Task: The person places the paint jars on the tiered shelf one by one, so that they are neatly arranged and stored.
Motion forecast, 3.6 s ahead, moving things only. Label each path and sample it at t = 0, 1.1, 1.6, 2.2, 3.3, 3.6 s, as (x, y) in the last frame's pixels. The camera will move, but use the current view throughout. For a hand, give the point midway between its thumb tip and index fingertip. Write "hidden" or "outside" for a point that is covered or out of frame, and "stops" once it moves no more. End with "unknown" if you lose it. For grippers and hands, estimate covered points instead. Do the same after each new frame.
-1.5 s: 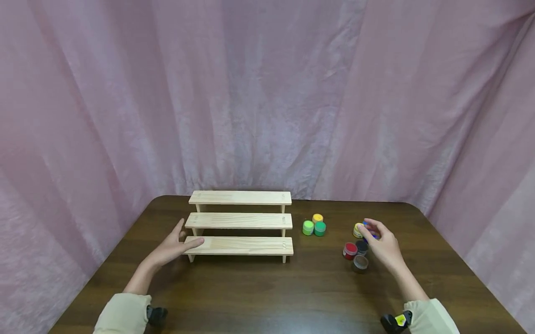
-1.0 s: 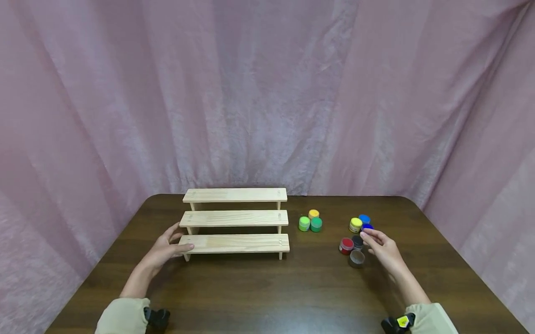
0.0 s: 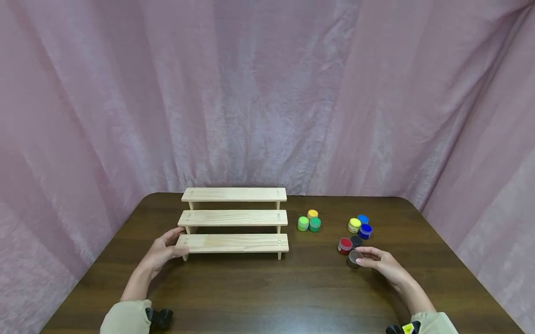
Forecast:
brown paint jar: (354, 259) (354, 257) (356, 255) (350, 234) (321, 194) (310, 189)
right hand: (353, 255) (353, 255) (353, 252) (347, 231) (319, 192) (307, 188)

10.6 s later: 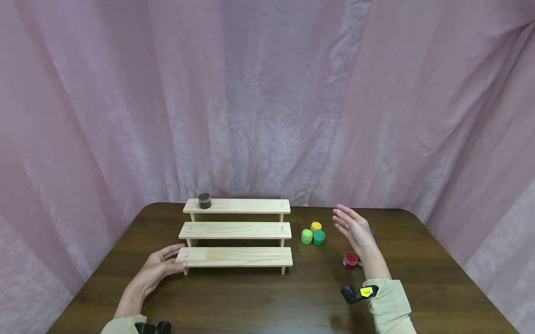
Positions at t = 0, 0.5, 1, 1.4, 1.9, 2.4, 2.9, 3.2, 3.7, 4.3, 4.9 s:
right hand: (333, 206) (352, 219) (364, 228) (364, 238) (362, 248) (361, 252) (358, 254) (357, 252) (358, 252) (358, 249) (358, 242)

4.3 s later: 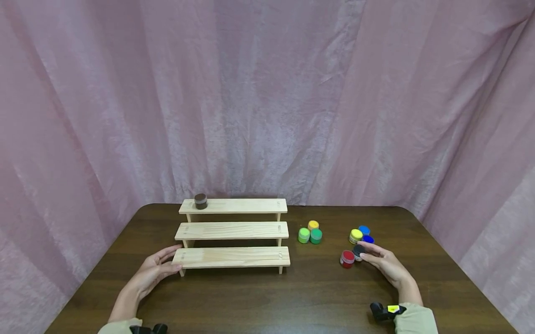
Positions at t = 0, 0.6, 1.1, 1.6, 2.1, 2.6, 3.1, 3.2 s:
black paint jar: (359, 252) (358, 246) (363, 240) (347, 227) (327, 218) (309, 208) (289, 202) (281, 204)
right hand: (355, 248) (355, 240) (361, 233) (344, 221) (325, 211) (308, 203) (286, 196) (280, 197)

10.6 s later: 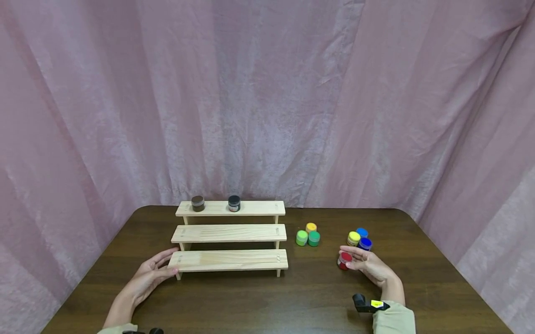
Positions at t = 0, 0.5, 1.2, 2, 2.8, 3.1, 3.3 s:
red paint jar: (344, 261) (340, 258) (314, 238) (282, 206) (264, 203) stops
right hand: (339, 253) (334, 251) (309, 233) (277, 201) (260, 198) stops

